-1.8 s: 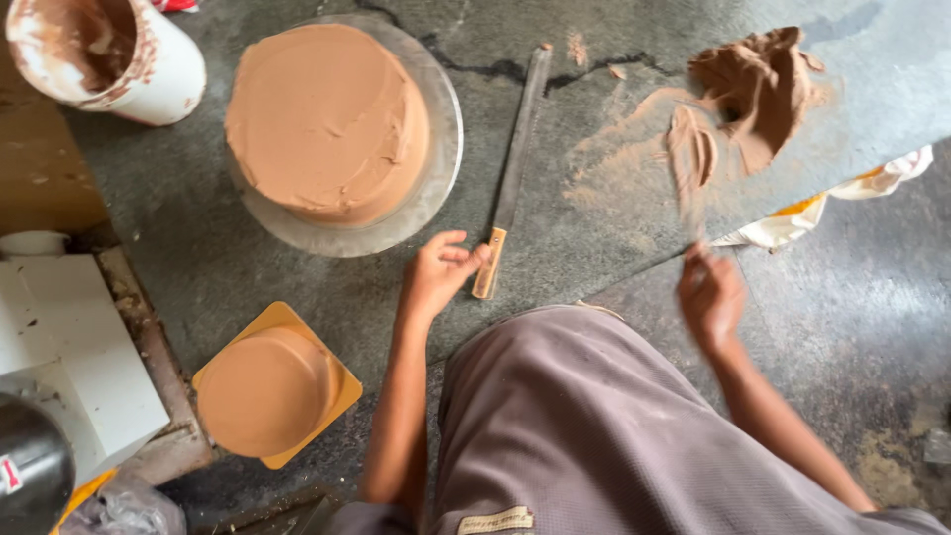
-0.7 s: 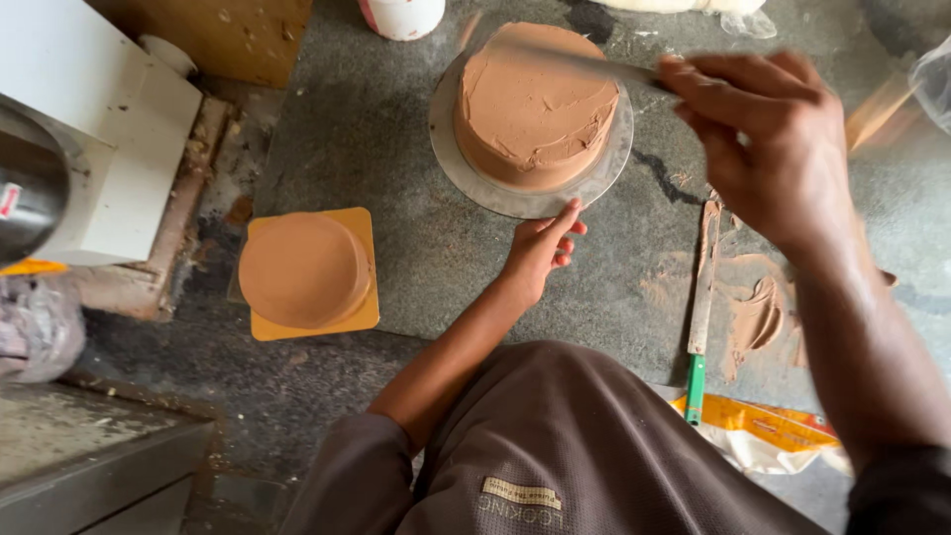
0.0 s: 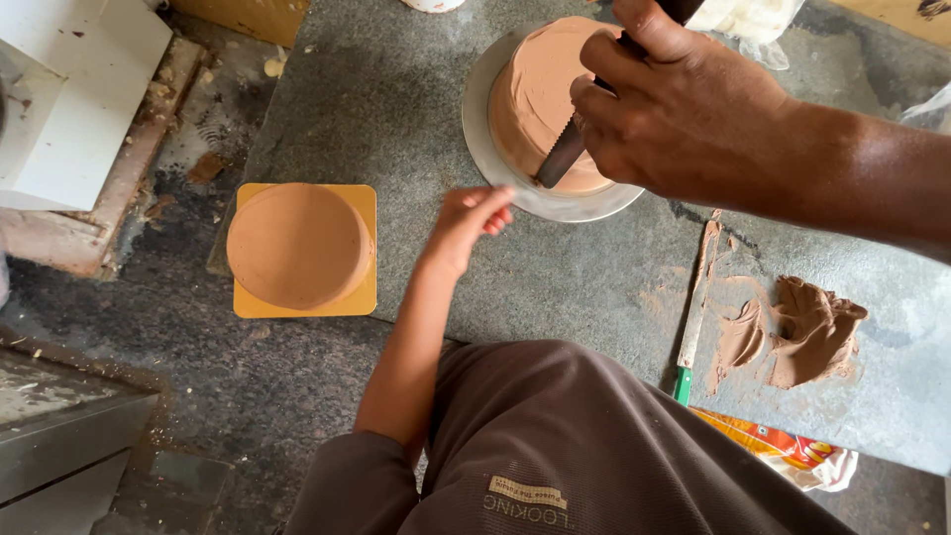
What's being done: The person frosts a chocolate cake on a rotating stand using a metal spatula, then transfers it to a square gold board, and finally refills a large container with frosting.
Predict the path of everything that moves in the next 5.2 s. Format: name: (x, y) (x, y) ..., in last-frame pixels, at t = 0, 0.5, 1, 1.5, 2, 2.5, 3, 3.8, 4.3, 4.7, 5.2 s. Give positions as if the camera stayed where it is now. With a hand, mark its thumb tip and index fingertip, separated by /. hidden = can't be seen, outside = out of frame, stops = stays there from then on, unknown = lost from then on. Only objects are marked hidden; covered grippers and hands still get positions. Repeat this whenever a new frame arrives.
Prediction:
chocolate frosted cake: (547, 101) (536, 113) (524, 118) (519, 120) (523, 130) (528, 133) (523, 135) (524, 139) (531, 135) (575, 129) (524, 119)
round metal cake turntable: (562, 207) (548, 214) (544, 219) (539, 216) (535, 223) (537, 226) (534, 227) (534, 228) (540, 225) (548, 222) (481, 208)
serrated knife with split wooden handle: (585, 122) (568, 134) (585, 123) (598, 113) (616, 108) (630, 113) (629, 115) (639, 119) (657, 118) (783, 187) (761, 376)
left hand: (509, 190)/(506, 213) (514, 211)/(514, 224) (519, 228)/(523, 238) (515, 217)/(511, 232) (506, 212)/(505, 232) (488, 183)/(492, 197) (480, 187)/(486, 204) (486, 191)/(485, 207) (476, 179)/(486, 195) (509, 210)/(510, 237) (529, 231)/(536, 240)
right hand: (646, 126)/(624, 105) (639, 124)/(633, 113) (635, 151)/(647, 143) (654, 147)/(663, 144) (667, 157)/(664, 150) (671, 160)/(667, 152) (681, 162)/(684, 156) (676, 166)/(681, 161) (691, 170)/(697, 165) (829, 236)/(817, 232) (742, 419)/(748, 389)

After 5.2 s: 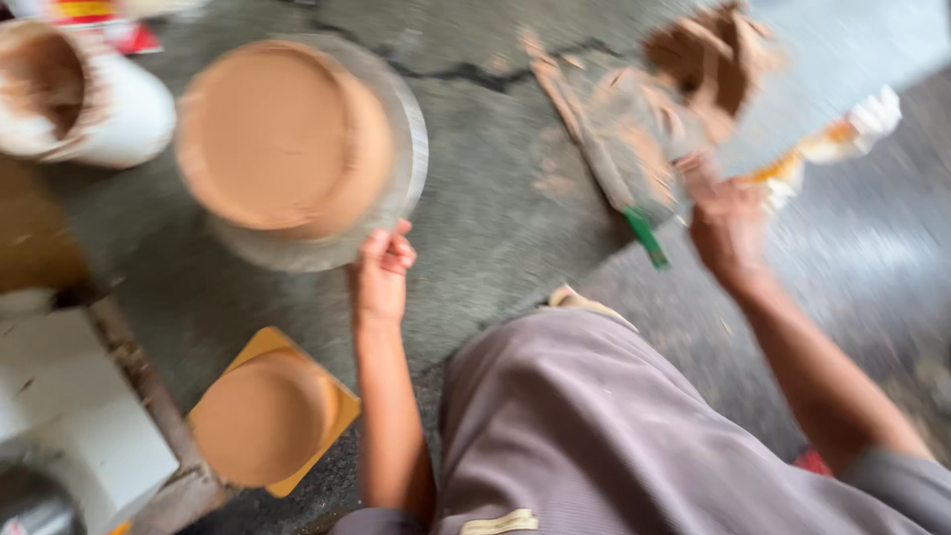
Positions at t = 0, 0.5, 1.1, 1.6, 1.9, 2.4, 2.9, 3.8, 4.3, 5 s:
chocolate frosted cake: (282, 141) (279, 143) (282, 154) (296, 149) (291, 152) (262, 158) (259, 171) (317, 118) (310, 122) (300, 143)
round metal cake turntable: (321, 251) (309, 256) (342, 250) (333, 254) (319, 259) (301, 268) (299, 273) (386, 214) (378, 217) (352, 243)
serrated knife with split wooden handle: (687, 163) (745, 269) (564, 170) (499, 200) stops
green-handled metal spatula: (594, 152) (594, 152) (594, 152) (609, 179) (712, 167) (645, 202) (704, 198) (608, 135) (448, 118) (603, 201)
left hand: (378, 230)/(394, 228) (390, 219)/(405, 214) (387, 220)/(404, 223) (373, 249)/(383, 247) (360, 254)/(374, 243) (368, 235)/(392, 227) (381, 206)/(396, 196) (381, 231)/(410, 238) (393, 228)/(418, 241) (382, 243)/(406, 249)
right hand: (712, 204)/(697, 174) (737, 285)/(733, 257) (570, 181)/(569, 156) (617, 219)/(617, 177) (720, 218)/(714, 179) (665, 241)/(671, 207) (715, 226)/(710, 214) (637, 197)/(636, 168) (493, 159)/(479, 133) (621, 226)/(623, 210)

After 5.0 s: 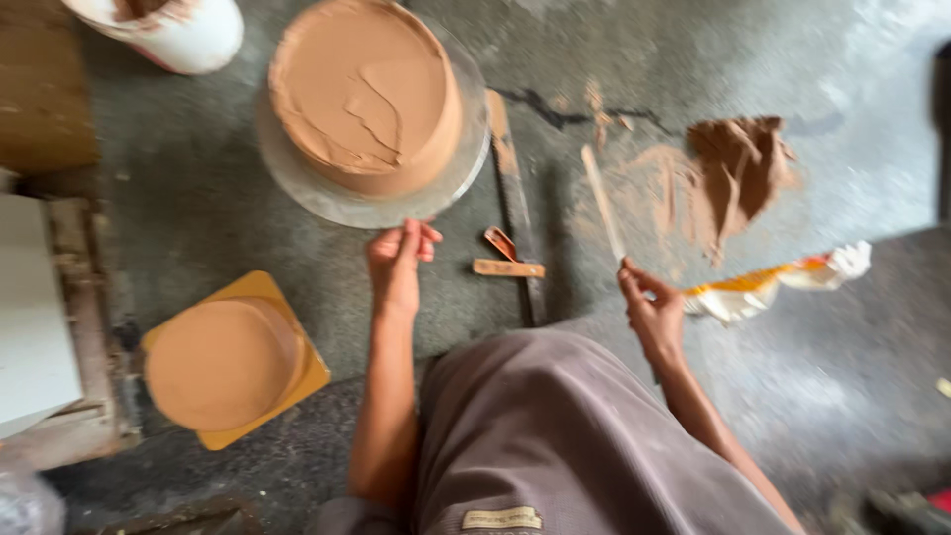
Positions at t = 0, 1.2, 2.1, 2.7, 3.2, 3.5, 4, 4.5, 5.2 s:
chocolate frosted cake: (364, 97) (398, 104) (414, 117) (421, 115) (395, 118) (418, 120) (401, 126) (407, 122) (373, 123)
round metal cake turntable: (377, 210) (398, 217) (424, 224) (423, 224) (387, 229) (420, 228) (412, 235) (413, 233) (371, 234)
green-handled metal spatula: (617, 250) (684, 203) (526, 96) (603, 211) (618, 283) (599, 149) (508, 109) (462, 188) (612, 260)
left hand: (408, 219)/(427, 232) (387, 222)/(394, 239) (386, 226)/(412, 246) (392, 227)/(410, 250) (421, 237)/(446, 244) (361, 229)/(391, 241) (380, 240)/(394, 251) (390, 240)/(401, 256) (371, 244)/(393, 251)
right hand: (627, 278)/(631, 265) (664, 250)/(664, 236) (556, 145)/(548, 115) (602, 215)/(583, 204) (627, 299)/(620, 292) (611, 202)/(615, 168) (535, 154)/(529, 124) (515, 217)/(496, 203) (613, 283)/(610, 285)

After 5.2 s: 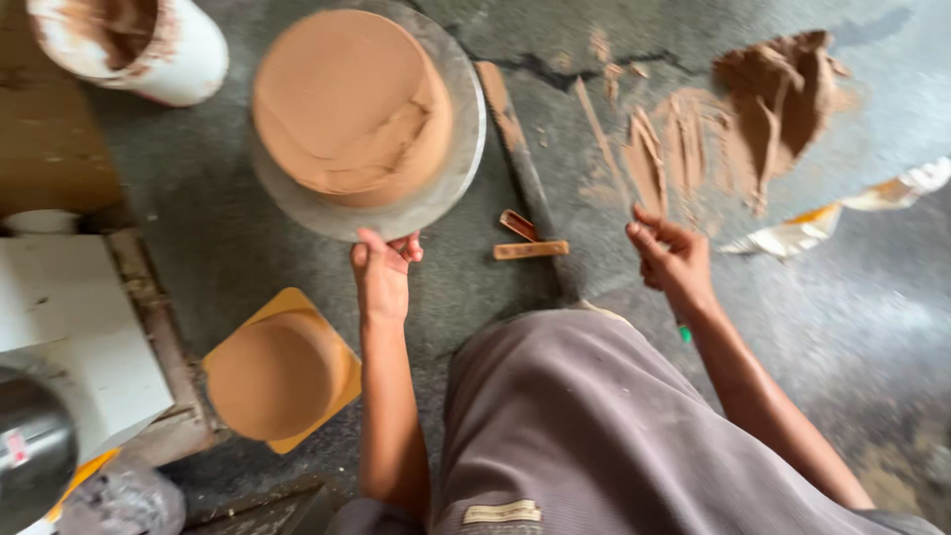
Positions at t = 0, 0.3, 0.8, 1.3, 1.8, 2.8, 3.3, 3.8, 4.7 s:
chocolate frosted cake: (351, 108) (372, 117) (349, 115) (345, 111) (378, 122) (363, 112) (371, 119) (333, 127) (340, 130)
round metal cake turntable: (371, 221) (398, 225) (390, 225) (359, 227) (404, 228) (396, 222) (403, 224) (347, 235) (367, 238)
green-handled metal spatula: (629, 205) (520, 108) (446, 119) (635, 217) (560, 117) (428, 118) (386, 246) (749, 149) (673, 201)
left hand: (372, 231)/(397, 234) (330, 230)/(345, 237) (355, 233)/(358, 232) (389, 235)/(384, 227) (319, 229)/(338, 235) (340, 228)/(346, 247) (349, 233)/(357, 239) (368, 243)/(365, 240) (281, 253)/(295, 226)
right hand: (633, 229)/(632, 232) (557, 169)/(555, 124) (488, 166)/(475, 136) (636, 250)/(640, 228) (581, 177)/(586, 140) (465, 154)/(458, 131) (447, 273)/(432, 252) (734, 199)/(747, 148) (689, 241)/(690, 221)

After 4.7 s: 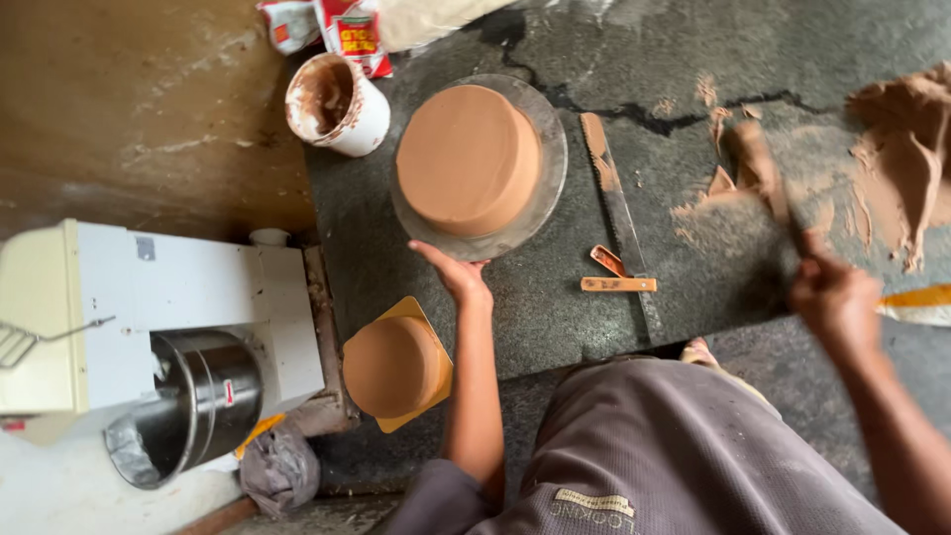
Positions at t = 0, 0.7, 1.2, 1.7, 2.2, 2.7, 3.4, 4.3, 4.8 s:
chocolate frosted cake: (467, 159) (461, 155) (451, 151) (460, 160) (453, 156) (455, 158) (452, 181) (449, 158) (447, 165)
green-handled metal spatula: (791, 226) (798, 285) (755, 280) (597, 139) (512, 123) (479, 167) (770, 298) (498, 131) (494, 138)
left hand: (412, 251)/(425, 236) (413, 251)/(437, 231) (467, 240)/(523, 251) (422, 247)/(430, 252) (475, 257)/(480, 256) (482, 261)/(485, 260) (475, 265)/(485, 265) (460, 255)/(473, 263) (447, 264)/(456, 271)
right hand: (810, 268)/(813, 248) (808, 330)/(808, 319) (768, 316)/(767, 304) (617, 203)/(625, 167) (541, 161)/(537, 132) (512, 200)/(503, 178) (773, 322)/(778, 315) (518, 166)/(521, 136) (514, 170)/(514, 144)

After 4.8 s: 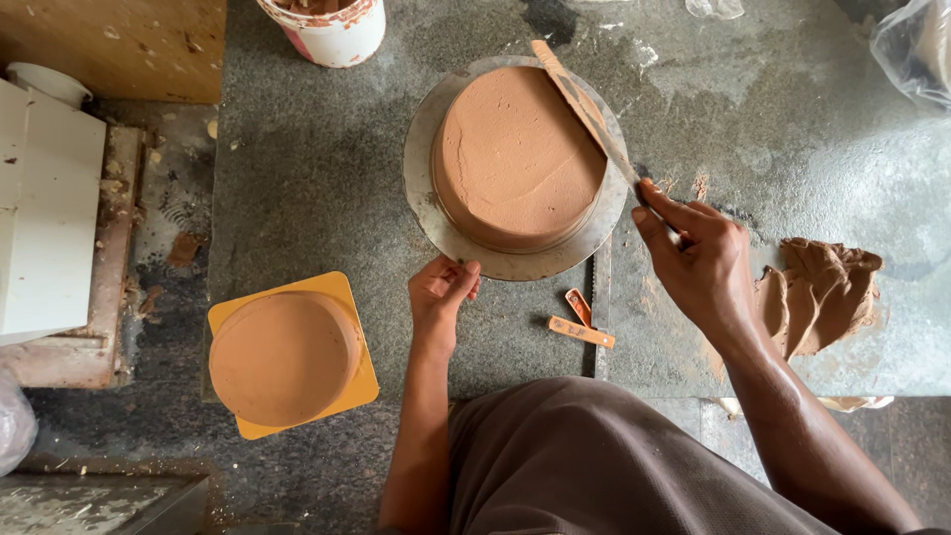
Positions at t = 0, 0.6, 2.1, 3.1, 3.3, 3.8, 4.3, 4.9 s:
chocolate frosted cake: (520, 156) (521, 158) (524, 146) (526, 147) (526, 146) (515, 135) (507, 144) (510, 142)
round metal cake turntable: (517, 265) (517, 269) (511, 253) (516, 257) (516, 256) (515, 241) (498, 247) (508, 247)
green-handled metal spatula: (627, 169) (579, 193) (659, 164) (556, 203) (545, 261) (658, 354) (665, 179) (619, 152)
left hand: (473, 267)/(474, 275) (452, 257)/(458, 268) (439, 231)/(447, 242) (475, 260)/(480, 271) (482, 263)/(483, 272) (560, 295)/(562, 263) (379, 186)/(409, 194) (441, 237)/(451, 243)
right hand: (639, 216)/(644, 186) (598, 237)/(598, 206) (668, 218)/(678, 183) (583, 249)/(578, 219) (605, 305)/(587, 274) (667, 384)/(670, 375) (672, 236)/(687, 198) (635, 204)/(639, 171)

